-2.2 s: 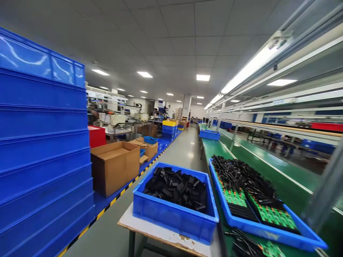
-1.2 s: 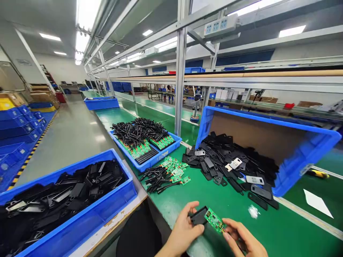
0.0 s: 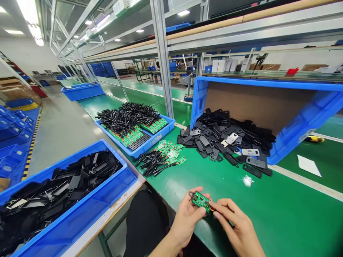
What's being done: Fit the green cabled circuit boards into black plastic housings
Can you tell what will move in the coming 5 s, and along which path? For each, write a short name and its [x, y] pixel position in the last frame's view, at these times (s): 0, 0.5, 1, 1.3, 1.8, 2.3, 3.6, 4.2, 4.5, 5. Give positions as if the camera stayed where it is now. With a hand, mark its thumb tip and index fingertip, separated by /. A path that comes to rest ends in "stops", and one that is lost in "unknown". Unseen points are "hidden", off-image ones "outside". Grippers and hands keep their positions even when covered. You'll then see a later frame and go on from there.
green cabled circuit board: [202, 201] [198, 203] [200, 204] [199, 203] [200, 200] [209, 211] [200, 195] [203, 199] hidden hidden
black plastic housing: [199, 202] [198, 202] [199, 202] [198, 202] [200, 201] [207, 210] [201, 198] [205, 204] [208, 208] [216, 214]
black plastic cover: [252, 171] [252, 171] [252, 171] [252, 171] [252, 171] [252, 171] [248, 167] [212, 205] [210, 207] [216, 214]
left hand: [207, 210]/[201, 189] [199, 197]/[199, 193] [199, 198]/[197, 193] [198, 196]/[196, 192] [206, 200]/[206, 195] [209, 213]/[216, 216] [209, 207]/[204, 194] [219, 226]/[213, 201] [221, 225]/[216, 205] [223, 224]/[219, 199]
right hand: [217, 214]/[209, 203] [209, 213]/[213, 222] [208, 214]/[214, 229] [208, 211]/[214, 224] [209, 214]/[212, 222] [216, 211]/[210, 207] [247, 172]/[245, 164] [216, 201]/[213, 190] [213, 204]/[211, 193] [218, 196]/[215, 209]

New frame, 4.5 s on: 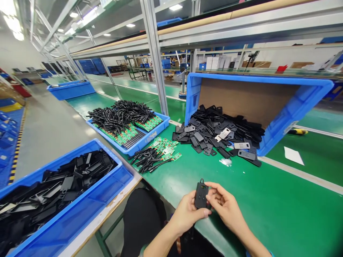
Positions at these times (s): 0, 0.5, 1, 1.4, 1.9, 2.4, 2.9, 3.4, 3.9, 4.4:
black plastic housing: [200, 196] [207, 201] [267, 185] [287, 199] stops
black plastic cover: [202, 196] [208, 201] [267, 185] [287, 198] stops
clump of small white pieces: [226, 162] [226, 162] [226, 162] [226, 162] [219, 161] [233, 168] [234, 172] stops
left hand: [213, 213]/[209, 195] [215, 211]/[212, 190] [203, 199]/[206, 187] [200, 197]/[206, 190] [200, 197]/[207, 192] [199, 198]/[205, 194] [198, 198]/[204, 194] [198, 199]/[205, 194] [154, 162]/[158, 160] [186, 168]/[188, 164]
right hand: [207, 195]/[205, 185] [211, 187]/[208, 199] [256, 173]/[255, 176] [228, 159]/[229, 164] [220, 160]/[222, 162] [239, 177]/[231, 175] [247, 158]/[250, 150] [221, 152]/[220, 145] [212, 182]/[209, 178] [212, 185]/[203, 177]

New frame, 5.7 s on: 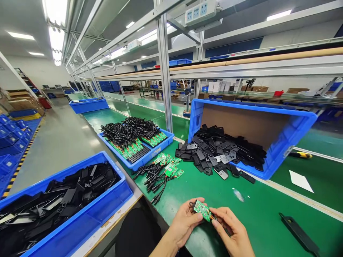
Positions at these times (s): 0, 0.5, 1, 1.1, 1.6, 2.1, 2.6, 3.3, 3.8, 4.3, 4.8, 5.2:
green cabled circuit board: [203, 211] [199, 211] [199, 211] [199, 211] [198, 211] [200, 211] [206, 220] [198, 213] [196, 206] [204, 216] [204, 223] hidden
black plastic housing: [197, 209] [198, 210] [199, 210] [199, 210] [198, 210] [200, 210] [203, 220] [198, 214] [196, 207] [204, 217] [206, 225] [209, 227]
black plastic cover: [247, 177] [247, 177] [247, 177] [247, 177] [247, 177] [247, 177] [247, 177] [247, 177] [245, 176] [232, 201] [211, 226] [210, 226]
left hand: [204, 216]/[202, 200] [202, 206]/[202, 203] [201, 204]/[198, 201] [201, 204]/[199, 201] [199, 204]/[197, 202] [202, 205]/[200, 202] [209, 226]/[217, 225] [205, 212]/[207, 209] [205, 218]/[202, 203] [214, 231]/[209, 218] outside/[219, 230] [218, 247]/[219, 230]
right hand: [213, 221]/[209, 209] [210, 224]/[203, 212] [206, 224]/[214, 237] [206, 225]/[213, 238] [207, 221]/[210, 235] [206, 221]/[213, 236] [214, 223]/[207, 218] [225, 206]/[225, 213] [246, 179]/[245, 177] [237, 197]/[234, 188] [216, 215]/[215, 217] [216, 215]/[213, 214]

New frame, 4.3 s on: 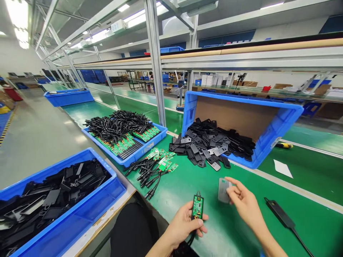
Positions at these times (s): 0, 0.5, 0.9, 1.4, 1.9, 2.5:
black plastic housing: [198, 208] [200, 215] [203, 216] [207, 210] [238, 211] [268, 207]
black plastic cover: [225, 191] [205, 216] [204, 216] [209, 209] [240, 210] [268, 205]
left hand: [207, 220]/[203, 208] [214, 243]/[212, 218] [211, 234]/[211, 218] [222, 237]/[215, 204] [210, 238]/[206, 206] [192, 211]/[195, 197]
right hand: [228, 187]/[226, 178] [209, 205]/[208, 206] [209, 205]/[207, 204] [206, 214]/[206, 194] [236, 205]/[231, 195] [267, 207]/[276, 198]

